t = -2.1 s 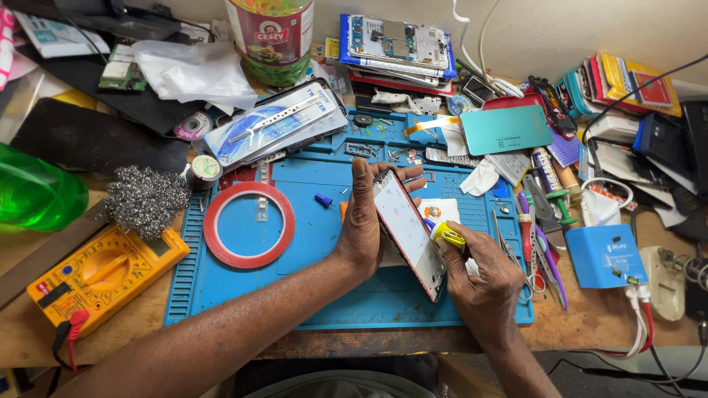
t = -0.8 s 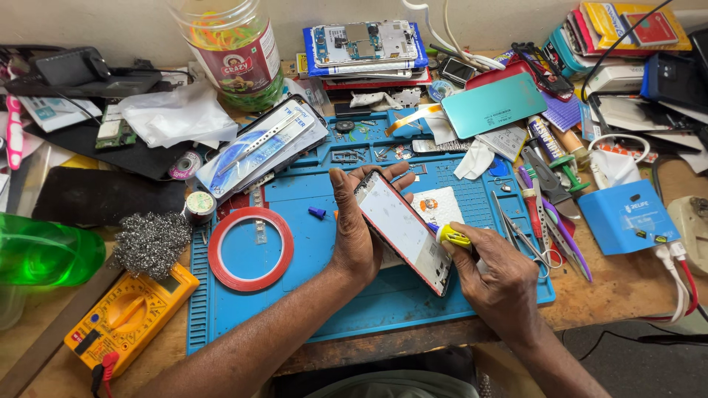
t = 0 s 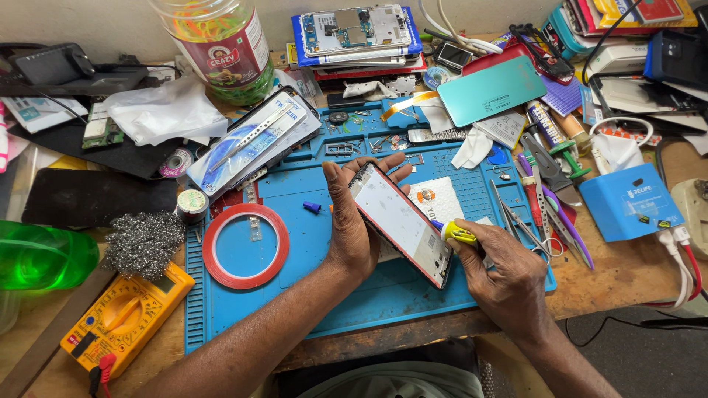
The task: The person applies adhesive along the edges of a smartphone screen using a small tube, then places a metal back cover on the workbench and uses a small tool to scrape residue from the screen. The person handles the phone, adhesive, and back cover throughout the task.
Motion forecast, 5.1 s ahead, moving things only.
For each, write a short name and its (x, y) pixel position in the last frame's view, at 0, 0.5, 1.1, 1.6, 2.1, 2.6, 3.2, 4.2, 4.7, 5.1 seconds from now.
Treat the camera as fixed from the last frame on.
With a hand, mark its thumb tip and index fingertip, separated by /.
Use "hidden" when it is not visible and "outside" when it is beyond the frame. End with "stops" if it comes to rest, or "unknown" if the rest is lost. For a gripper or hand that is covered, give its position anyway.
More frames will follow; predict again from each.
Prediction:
red-edged smartphone frame: (400, 224) (400, 224) (400, 223) (400, 222) (400, 221) (400, 221) (400, 222) (389, 213) stops
yellow adhesive tube: (458, 233) (462, 236) (465, 239) (469, 243) (473, 246) (475, 248) (477, 251) (449, 219) stops
left hand: (322, 170)/(374, 161) (324, 170)/(375, 162) (325, 171)/(374, 161) (323, 171)/(370, 160) (322, 171)/(367, 158) (323, 170)/(368, 158) (323, 172)/(368, 159) (329, 213)/(360, 156) (350, 235)/(360, 161) (351, 231)/(357, 158)
right hand: (453, 243)/(461, 222) (456, 245)/(464, 224) (462, 252)/(466, 229) (464, 253)/(469, 233) (466, 257)/(472, 235) (469, 259)/(474, 239) (473, 264)/(478, 242) (444, 232)/(449, 212) stops

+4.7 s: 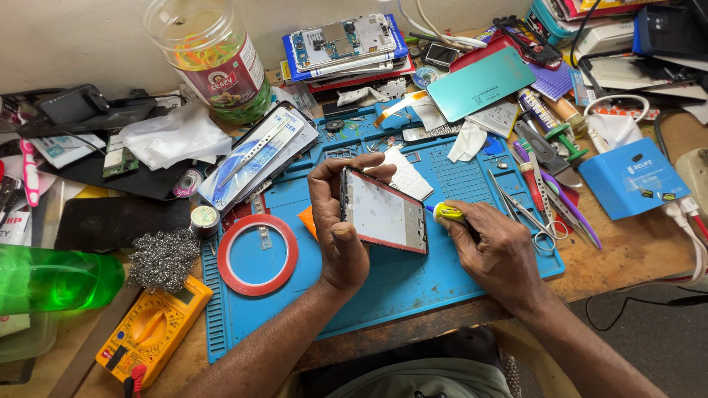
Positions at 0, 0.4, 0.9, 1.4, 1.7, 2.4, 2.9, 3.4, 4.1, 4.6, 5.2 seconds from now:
yellow adhesive tube: (448, 212) (449, 216) (448, 221) (448, 226) (449, 227) (452, 234) (453, 236) (454, 237) (453, 238) (453, 240) (456, 247)
right hand: (446, 224)/(447, 204) (446, 227)/(447, 208) (443, 232)/(446, 211) (444, 235)/(446, 216) (445, 237)/(447, 219) (449, 246)/(448, 227) (449, 246)/(452, 226) (451, 247)/(452, 226) (449, 249)/(452, 229) (449, 253)/(451, 232) (451, 258)/(452, 237)

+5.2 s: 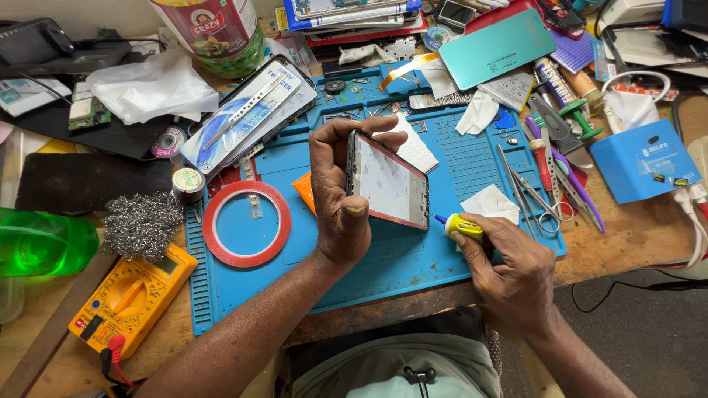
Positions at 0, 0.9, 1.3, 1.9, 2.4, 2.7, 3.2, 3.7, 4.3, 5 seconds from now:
red-edged smartphone frame: (388, 181) (389, 182) (389, 182) (390, 181) (390, 180) (391, 179) (383, 171) (378, 195) stops
yellow adhesive tube: (462, 228) (460, 226) (458, 227) (460, 233) (464, 234) (471, 236) (567, 216) (598, 225) (596, 234) (541, 203)
crumpled stained rag: (357, 53) (357, 53) (357, 53) (357, 53) (357, 53) (357, 53) (357, 53) (357, 53) (407, 86) (475, 130)
left hand: (360, 210)/(361, 128) (360, 211)/(361, 129) (360, 211)/(361, 129) (362, 212)/(362, 129) (360, 212)/(361, 129) (358, 209)/(361, 126) (283, 89)/(369, 97) (416, 190)/(427, 161) (442, 49)/(499, 15) (462, 133)/(477, 113)
right hand: (456, 239)/(459, 217) (454, 238)/(457, 215) (454, 237)/(456, 217) (456, 244)/(458, 224) (460, 246)/(463, 226) (470, 246)/(469, 227) (581, 224)/(568, 223) (613, 237)/(600, 222) (611, 240)/(603, 230) (564, 211)/(539, 189)

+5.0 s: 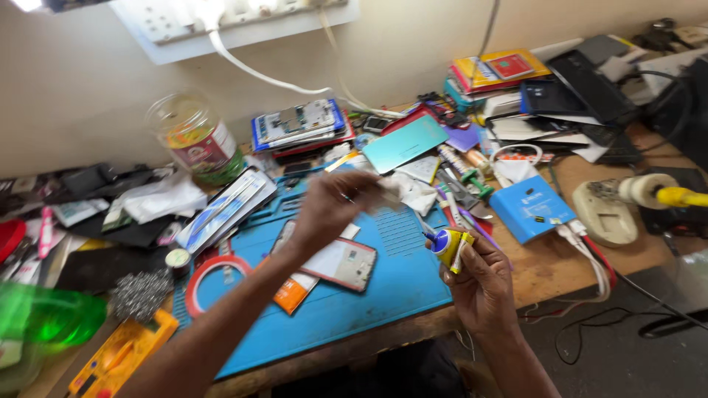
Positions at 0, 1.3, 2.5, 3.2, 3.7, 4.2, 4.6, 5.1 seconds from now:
red-edged smartphone frame: (332, 259) (332, 259) (330, 272) (328, 276) (329, 272) (333, 272) stops
yellow adhesive tube: (450, 244) (431, 271) (403, 255) (421, 185) (398, 223) (309, 224) (298, 235) (299, 236)
crumpled stained rag: (387, 193) (224, 288) (201, 266) stops
left hand: (374, 196)/(381, 181) (197, 292)/(203, 297) (223, 260)/(277, 237) (223, 254)/(285, 233) (213, 255)/(276, 230) (217, 257)/(279, 229) (218, 256)/(279, 230) (224, 256)/(282, 230)
right hand: (466, 248)/(448, 234) (415, 282)/(415, 259) (408, 263)/(404, 242) (435, 180)/(417, 176) (395, 234)/(390, 218) (313, 235)/(303, 218) (304, 246)/(289, 229) (305, 246)/(290, 229)

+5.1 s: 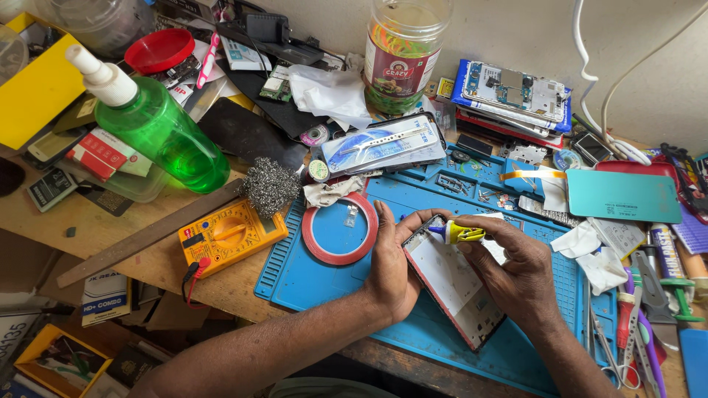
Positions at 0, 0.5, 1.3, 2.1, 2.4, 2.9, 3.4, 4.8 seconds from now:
red-edged smartphone frame: (452, 283) (453, 284) (453, 284) (454, 285) (454, 282) (450, 279) (441, 273) (441, 272)
yellow adhesive tube: (462, 232) (462, 232) (464, 232) (466, 231) (483, 229) (494, 225) (449, 246) (448, 246)
right hand: (461, 246)/(458, 220) (460, 248)/(458, 221) (461, 248)/(460, 221) (464, 246)/(462, 220) (482, 244)/(484, 219) (488, 243)/(496, 210) (445, 259)/(451, 234) (443, 259)/(451, 234)

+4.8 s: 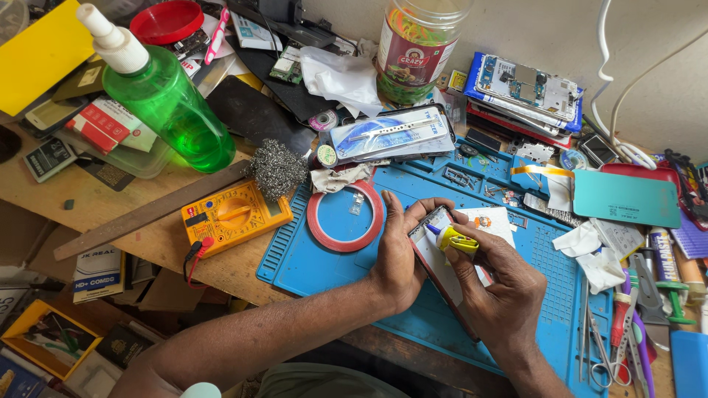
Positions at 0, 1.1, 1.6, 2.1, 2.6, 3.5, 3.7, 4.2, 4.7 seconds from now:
red-edged smartphone frame: (447, 266) (446, 267) (446, 267) (447, 269) (459, 271) (486, 305) stops
yellow adhesive tube: (457, 241) (453, 243) (451, 244) (458, 245) (560, 226) outside outside outside (692, 244)
left hand: (381, 194)/(450, 207) (380, 193)/(451, 205) (380, 193)/(450, 206) (381, 193)/(451, 206) (376, 164)/(458, 190) (511, 253)/(522, 243) (525, 252)/(532, 236) (449, 205)/(436, 206) (430, 218)/(435, 208)
right hand: (450, 253)/(460, 229) (446, 257)/(456, 231) (445, 258)/(455, 232) (451, 258)/(461, 232) (571, 235)/(560, 219) outside outside outside outside

